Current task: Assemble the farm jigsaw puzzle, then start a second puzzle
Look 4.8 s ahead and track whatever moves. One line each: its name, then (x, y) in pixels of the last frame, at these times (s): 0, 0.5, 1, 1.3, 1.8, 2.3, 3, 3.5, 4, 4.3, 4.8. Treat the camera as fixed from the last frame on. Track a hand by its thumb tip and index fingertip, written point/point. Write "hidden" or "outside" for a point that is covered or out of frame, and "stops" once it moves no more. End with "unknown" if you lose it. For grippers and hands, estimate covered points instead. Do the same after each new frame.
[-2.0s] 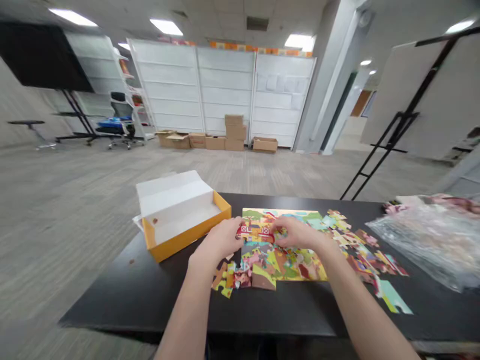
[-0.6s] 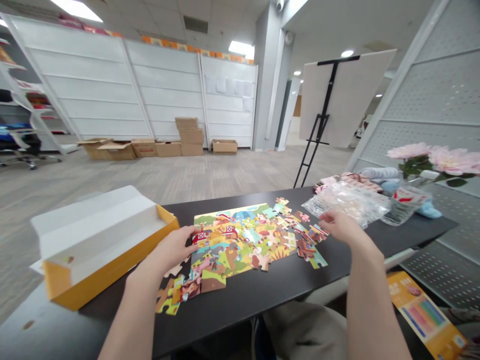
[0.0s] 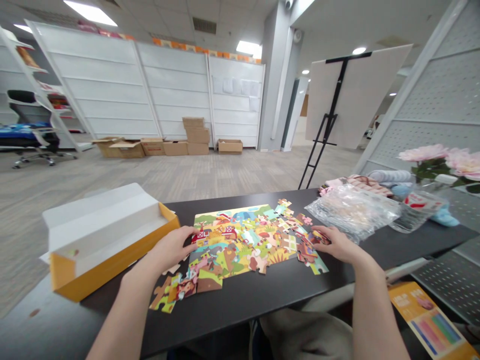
dark red puzzle piece with pale stripe: hidden (318, 237) (246, 220) (216, 225) (219, 227) (216, 232) (203, 243) (200, 245) stops
left hand: (197, 242)/(199, 235) (196, 243)/(201, 233) (195, 243)/(201, 233) (196, 244)/(200, 235) (195, 245)/(201, 232) (199, 240)/(202, 230) (200, 253)/(202, 239) (199, 255)/(202, 239) (198, 254)/(201, 247) (199, 256)/(204, 244) (198, 255)/(201, 251)
right hand: (314, 245)/(309, 232) (313, 240)/(316, 237) (252, 217)/(256, 215) (221, 223)/(221, 221) (226, 225)/(226, 224) (221, 229)/(217, 228) (214, 240)/(209, 239) (214, 241)/(204, 244) (215, 243)/(203, 243) (214, 243)/(206, 242) (216, 242)/(210, 240)

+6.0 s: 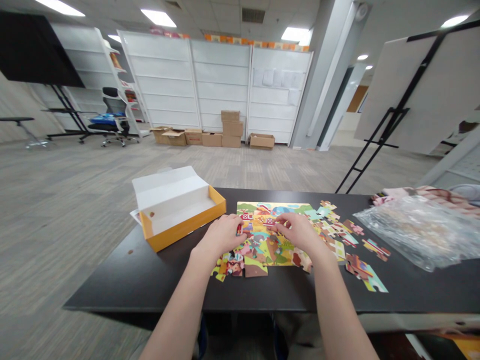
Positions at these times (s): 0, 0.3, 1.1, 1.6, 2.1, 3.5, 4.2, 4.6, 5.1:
barn roof puzzle piece with white stripe: (377, 249) (377, 249) (377, 249) (377, 249) (377, 249) (255, 213) stops
right hand: (276, 224)/(274, 225) (281, 226)/(280, 228) (298, 228)/(296, 228) (293, 231)/(291, 229) (311, 226)/(308, 227) (261, 212)/(257, 211) (257, 215)/(254, 215) (268, 230)/(263, 219) (274, 231)/(275, 224)

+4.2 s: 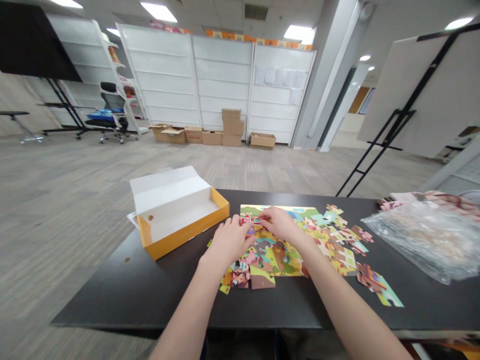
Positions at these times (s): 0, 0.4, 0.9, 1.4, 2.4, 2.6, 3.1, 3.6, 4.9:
right hand: (262, 219)/(259, 219) (274, 235)/(269, 223) (281, 236)/(280, 228) (279, 237)/(280, 228) (269, 227)/(266, 222) (271, 222)/(268, 219) (274, 213)/(272, 211) (274, 213)/(269, 211) (270, 220)/(261, 220)

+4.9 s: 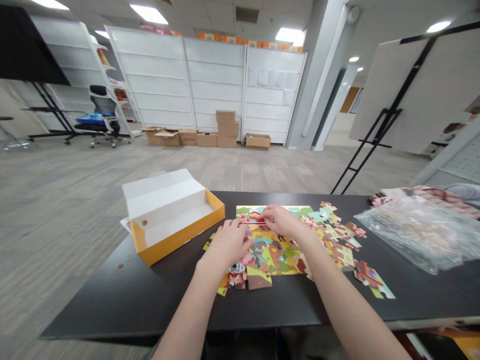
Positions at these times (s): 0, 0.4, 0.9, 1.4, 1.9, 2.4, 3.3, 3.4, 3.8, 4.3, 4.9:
red and orange puzzle piece with purple patch: (367, 274) (367, 274) (367, 274) (367, 274) (367, 274) (369, 272) (269, 225) (254, 223) (254, 220) (258, 222) (257, 229)
left hand: (252, 240)/(248, 231) (252, 238)/(246, 229) (251, 236)/(246, 231) (251, 235)/(245, 231) (252, 235)/(246, 229) (253, 234)/(248, 226) (253, 243)/(255, 220) (254, 241)/(254, 215) (256, 223)/(256, 214) (250, 224)/(251, 222) (254, 236)/(250, 232)
right hand: (266, 220)/(257, 221) (260, 227)/(257, 221) (262, 224)/(258, 218) (262, 224)/(258, 219) (336, 219)/(335, 220) (370, 281)/(363, 267) (274, 223)/(269, 218) (263, 222)/(257, 215) (262, 218)/(260, 211) (270, 226)/(268, 223) (267, 232)/(264, 231)

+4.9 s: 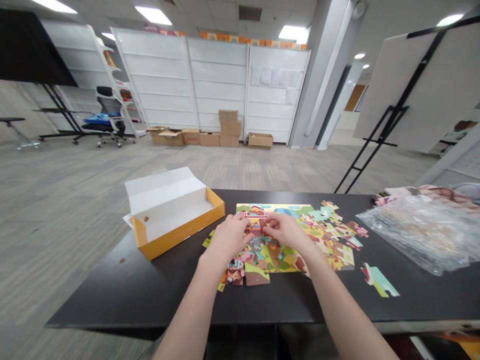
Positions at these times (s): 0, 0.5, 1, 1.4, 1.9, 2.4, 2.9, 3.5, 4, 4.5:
large pale blue edge puzzle piece: (380, 280) (380, 280) (380, 280) (380, 280) (380, 280) (382, 281) (386, 276) (287, 232) (271, 215) (271, 204)
left hand: (252, 234)/(249, 230) (253, 233)/(251, 230) (252, 231)/(251, 232) (252, 232)/(250, 232) (253, 232)/(250, 232) (253, 232)/(250, 231) (252, 234)/(250, 231) (287, 235)/(283, 225) (265, 219)/(263, 212) (251, 233)/(248, 229)
right hand: (266, 230)/(263, 229) (266, 234)/(261, 229) (293, 219)/(291, 214) (355, 222)/(349, 223) (369, 241)/(370, 242) (369, 278)/(367, 260) (371, 269)/(368, 259) (288, 237)/(284, 215) (280, 212)/(282, 206) (273, 200)/(272, 200)

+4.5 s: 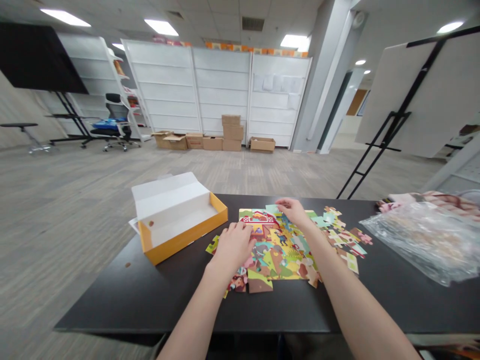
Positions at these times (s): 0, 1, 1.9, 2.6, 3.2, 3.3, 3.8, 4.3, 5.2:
small pale blue and red puzzle piece: (359, 250) (359, 250) (359, 250) (369, 248) (277, 227) (263, 224) (252, 211) (249, 212) (248, 212)
left hand: (253, 239)/(251, 235) (254, 239)/(251, 236) (255, 239)/(251, 235) (254, 242)/(252, 236) (267, 239)/(268, 225) (266, 238)/(267, 220) (252, 222)/(254, 215) (243, 214)/(249, 215) (249, 221)/(250, 221)
right hand: (276, 206)/(275, 205) (272, 215)/(269, 215) (351, 233)/(351, 236) (370, 253)/(371, 245) (284, 235)/(281, 224) (272, 230)/(270, 219) (270, 214)/(269, 212) (269, 221)/(267, 222) (270, 218)/(267, 220)

